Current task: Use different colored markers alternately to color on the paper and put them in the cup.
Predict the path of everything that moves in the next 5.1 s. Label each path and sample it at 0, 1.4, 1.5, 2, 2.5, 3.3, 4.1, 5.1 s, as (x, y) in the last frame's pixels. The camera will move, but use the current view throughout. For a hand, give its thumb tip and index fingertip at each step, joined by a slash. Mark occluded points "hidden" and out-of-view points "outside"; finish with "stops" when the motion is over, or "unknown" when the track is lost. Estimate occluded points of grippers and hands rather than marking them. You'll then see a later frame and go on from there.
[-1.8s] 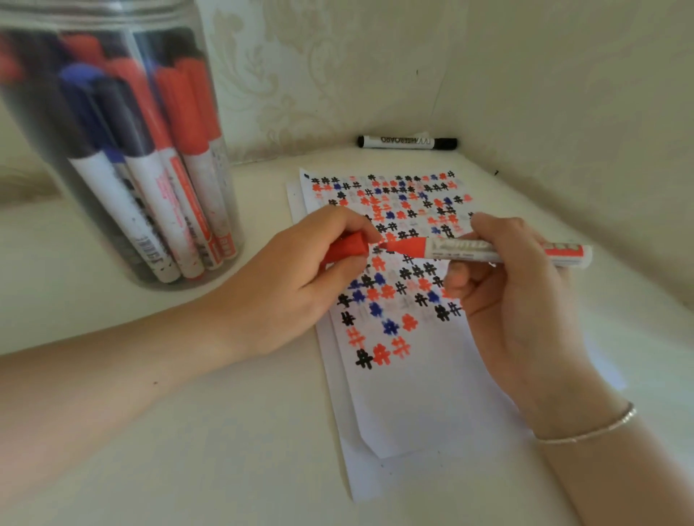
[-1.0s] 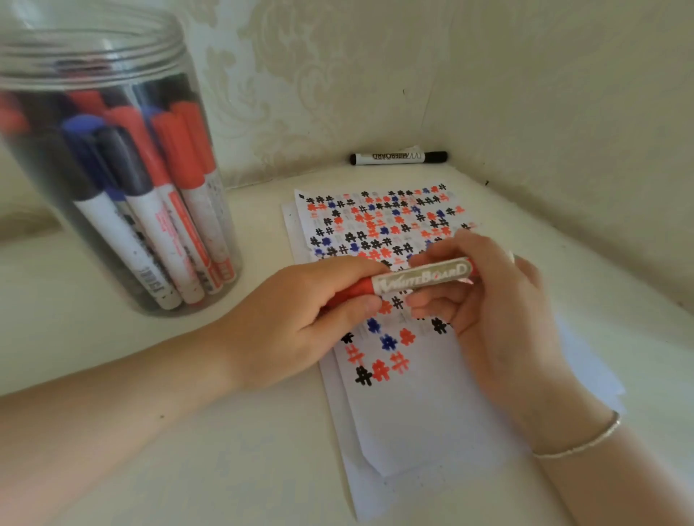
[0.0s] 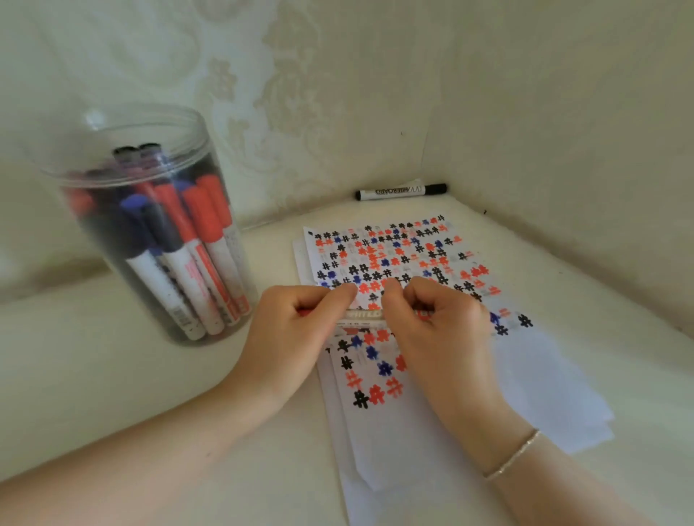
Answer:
red whiteboard marker: (363, 316) outside outside outside (72, 66) outside (44, 69) (157, 190)
left hand: (357, 281)/(341, 324) outside outside outside outside outside outside (156, 162)/(159, 163)
right hand: (389, 282)/(412, 333) (155, 125)/(123, 127) (76, 146)/(66, 146) (143, 169)/(130, 160) (128, 206)/(134, 177) (93, 166)/(131, 157) (143, 168)/(122, 168) (161, 155)/(126, 156)

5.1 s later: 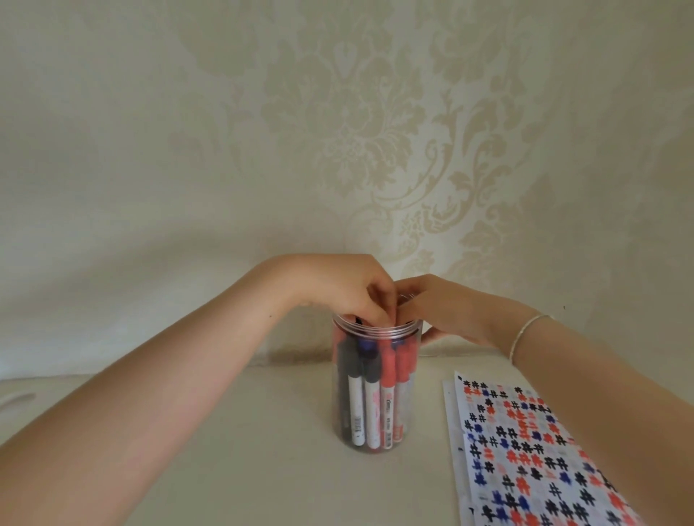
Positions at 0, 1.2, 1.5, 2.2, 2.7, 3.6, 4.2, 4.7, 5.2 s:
black whiteboard marker: (550, 358) (550, 358) (550, 358) (583, 323) (646, 363) (652, 479) (683, 494) outside outside
left hand: (392, 326)/(392, 326) (527, 238)/(540, 248) (536, 342)/(553, 344) (565, 352)/(553, 342) (626, 374)/(621, 412) (620, 483)/outside (534, 459)/(523, 458) (541, 493)/(514, 487) (535, 489)/(508, 485)
right hand: (389, 316)/(367, 310) (524, 314)/(501, 297) (584, 371)/(560, 349) (550, 316)/(581, 322) (580, 331)/(602, 363) (570, 447)/(592, 479) (567, 469)/(593, 474) outside outside

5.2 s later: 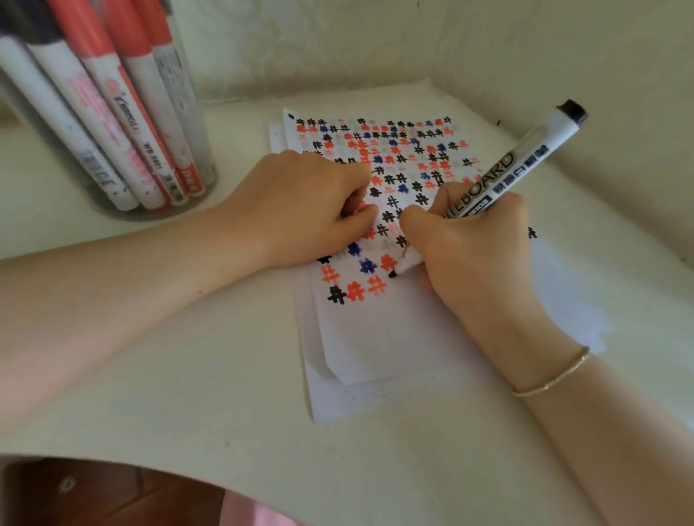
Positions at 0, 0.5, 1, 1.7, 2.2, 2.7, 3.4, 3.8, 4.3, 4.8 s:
black whiteboard marker: (490, 184) (485, 188) (491, 183) (489, 181) (517, 160) (485, 166) (459, 118) (372, 2) (400, 19) hidden
left hand: (372, 202)/(344, 208) (373, 202)/(343, 208) (373, 202)/(344, 208) (376, 201)/(345, 204) (376, 181)/(385, 144) (382, 207)/(388, 178) (397, 172)/(400, 182) (308, 127)/(301, 132) (322, 100)/(324, 125) unknown
right hand: (414, 224)/(432, 242) (413, 225)/(430, 245) (414, 226)/(427, 241) (415, 218)/(432, 239) (478, 156)/(485, 160) (452, 172)/(472, 188) (504, 126)/(508, 150) (327, 46)/(367, 93) (377, 64)/(410, 112) outside

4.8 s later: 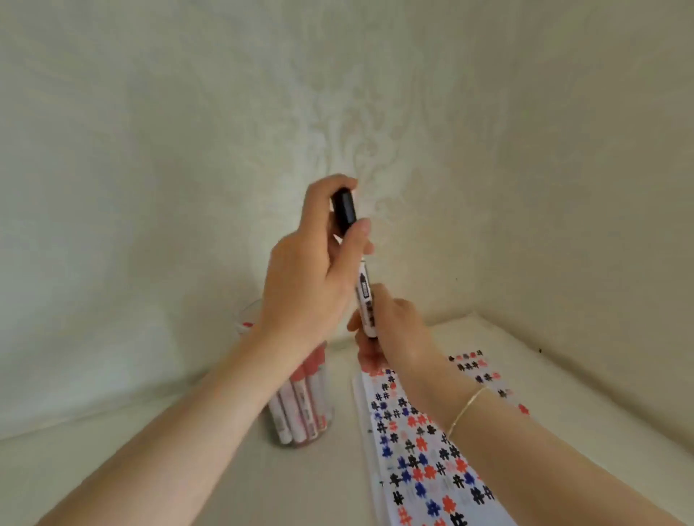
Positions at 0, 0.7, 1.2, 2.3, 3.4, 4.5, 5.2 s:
black whiteboard marker: (359, 266) (236, 304) (240, 314) (278, 314) (315, 316) (362, 312) (343, 295)
clear plastic jar of markers: (295, 390) (275, 383) (285, 388) (274, 390) (294, 375) (305, 377) (304, 372)
left hand: (362, 217)/(354, 184) (237, 246)/(243, 211) (239, 257)/(234, 216) (305, 270)/(301, 232) (289, 356)/(310, 290) (280, 377)/(324, 315) (291, 362)/(318, 306)
right hand: (370, 288)/(355, 322) (298, 377)/(259, 324) (287, 353)/(275, 324) (277, 380)/(270, 347) (283, 312)/(304, 314) (330, 275)/(351, 322) (293, 274)/(335, 309)

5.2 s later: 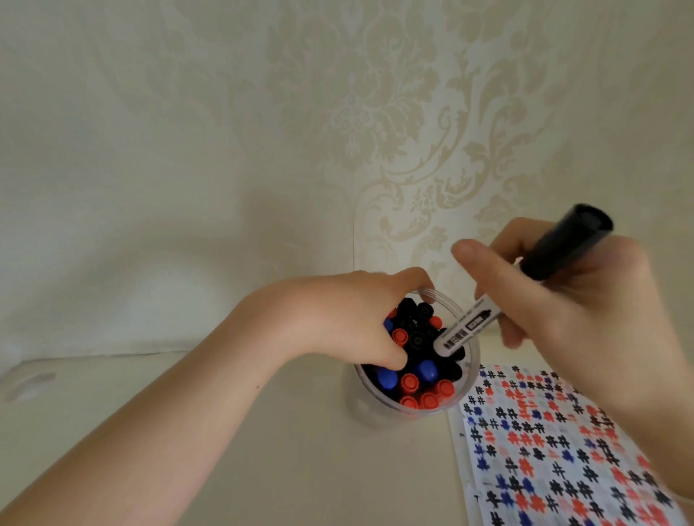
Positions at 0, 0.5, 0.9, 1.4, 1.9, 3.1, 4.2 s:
black whiteboard marker: (515, 285) (546, 287) (526, 301) (519, 305) (524, 296) (458, 332) (437, 336)
left hand: (406, 348)/(440, 291) (440, 376)/(418, 299) (429, 378)/(425, 308) (433, 363)/(423, 303) (422, 363)/(435, 312) (417, 337)/(427, 310) (422, 341)/(416, 298)
right hand: (458, 249)/(489, 300) (512, 238)/(516, 290) (494, 255)/(501, 304) (475, 262)/(499, 310) (487, 255)/(495, 301) (419, 322)/(431, 330) (427, 342)/(395, 284)

